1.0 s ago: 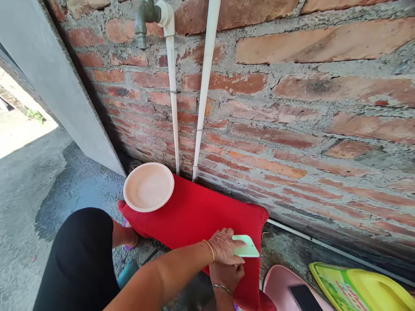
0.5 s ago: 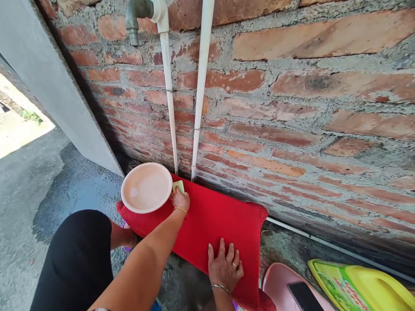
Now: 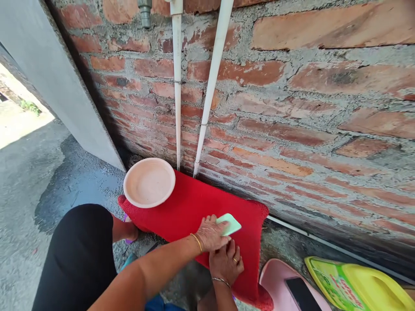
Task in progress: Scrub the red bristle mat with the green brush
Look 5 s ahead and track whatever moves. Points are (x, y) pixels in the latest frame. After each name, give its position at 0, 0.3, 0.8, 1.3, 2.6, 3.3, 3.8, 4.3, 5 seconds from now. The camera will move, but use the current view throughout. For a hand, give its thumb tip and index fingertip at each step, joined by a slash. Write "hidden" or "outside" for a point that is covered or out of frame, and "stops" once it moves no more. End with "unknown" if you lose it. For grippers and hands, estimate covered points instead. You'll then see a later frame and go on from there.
green scrub brush: (228, 225) (177, 198) (202, 222) (187, 223) (176, 215) (179, 209) (186, 199) (206, 203) (243, 222)
left hand: (230, 240)/(227, 222) (181, 205)/(175, 196) (203, 236)/(201, 218) (187, 236)/(186, 219) (179, 225)/(173, 211) (183, 216)/(177, 204) (190, 206)/(183, 196) (210, 214)/(203, 201) (246, 234)/(239, 217)

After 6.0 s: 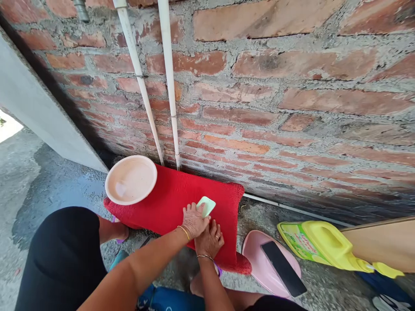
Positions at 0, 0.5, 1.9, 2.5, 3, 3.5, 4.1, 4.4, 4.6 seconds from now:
green scrub brush: (205, 206) (182, 209) (174, 233) (180, 220) (187, 224) (170, 213) (205, 231) (202, 237) (235, 249)
left hand: (208, 217)/(202, 203) (184, 218)/(180, 205) (165, 241)/(174, 226) (154, 216)/(157, 203) (156, 210)/(159, 200) (155, 210)/(158, 199) (155, 210)/(158, 200) (157, 207)/(158, 198) (158, 205)/(159, 196)
right hand: (202, 226)/(206, 219) (197, 222)/(205, 218) (171, 247)/(171, 227) (173, 227)/(182, 223) (182, 233)/(189, 230) (165, 221)/(172, 215) (202, 237)/(210, 238) (199, 244)/(206, 244) (224, 250)/(232, 258)

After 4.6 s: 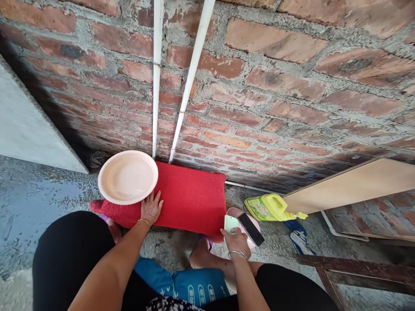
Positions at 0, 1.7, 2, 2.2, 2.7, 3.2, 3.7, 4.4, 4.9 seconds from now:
green scrub brush: (231, 225) hidden (187, 183) (176, 180) (184, 175) (192, 171) (201, 178) (229, 187) (163, 168)

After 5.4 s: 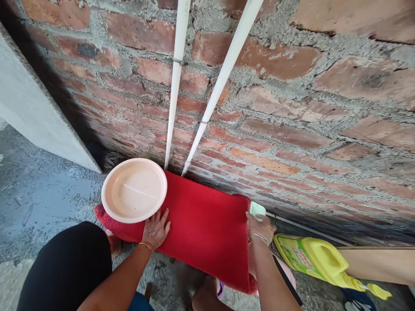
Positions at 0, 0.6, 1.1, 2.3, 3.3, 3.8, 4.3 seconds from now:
green scrub brush: (257, 212) (173, 190) (260, 235) (236, 236) (214, 245) (235, 259) (193, 249)
right hand: (243, 210)/(252, 213) (169, 198)/(173, 194) (245, 230)/(253, 235) (227, 238)/(233, 239) (207, 251)/(216, 247) (227, 264)/(235, 263) (190, 261)/(196, 257)

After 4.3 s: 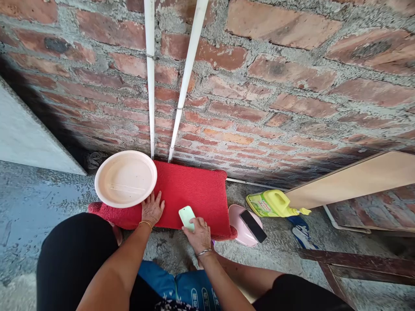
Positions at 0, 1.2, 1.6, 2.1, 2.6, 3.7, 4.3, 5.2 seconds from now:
green scrub brush: (187, 218) (198, 197) (209, 196) (186, 185) (210, 199) (197, 201) (190, 210) (169, 204)
left hand: (162, 201)/(159, 191) (163, 201)/(160, 191) (162, 201)/(160, 191) (163, 201)/(160, 191) (162, 201)/(160, 191) (153, 208)/(155, 198) (134, 216)/(133, 207) (136, 216)/(137, 204)
right hand: (186, 226)/(191, 222) (195, 203)/(199, 201) (203, 199)/(208, 201) (183, 192)/(187, 190) (204, 201)/(209, 203) (189, 201)/(195, 200) (184, 210)/(190, 208) (162, 205)/(169, 202)

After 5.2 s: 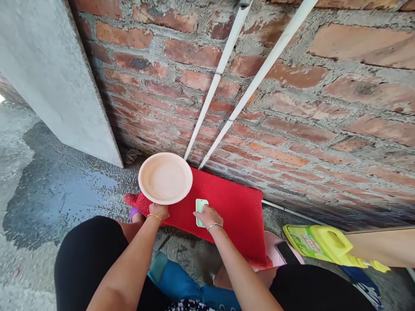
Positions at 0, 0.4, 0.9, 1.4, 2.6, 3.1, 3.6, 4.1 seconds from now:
green scrub brush: (202, 213) (193, 205) (260, 238) (234, 229) (234, 225) (215, 223) (180, 224) (206, 212)
left hand: (167, 216)/(167, 204) (169, 217)/(166, 204) (178, 213)/(166, 206) (187, 207)/(184, 205) (194, 203)/(191, 204) unknown
right hand: (195, 211)/(201, 211) (187, 206)/(194, 204) (249, 229)/(255, 235) (227, 227)/(231, 232) (227, 223)/(231, 227) (209, 224)/(214, 226) (182, 236)/(182, 228) (201, 215)/(205, 213)

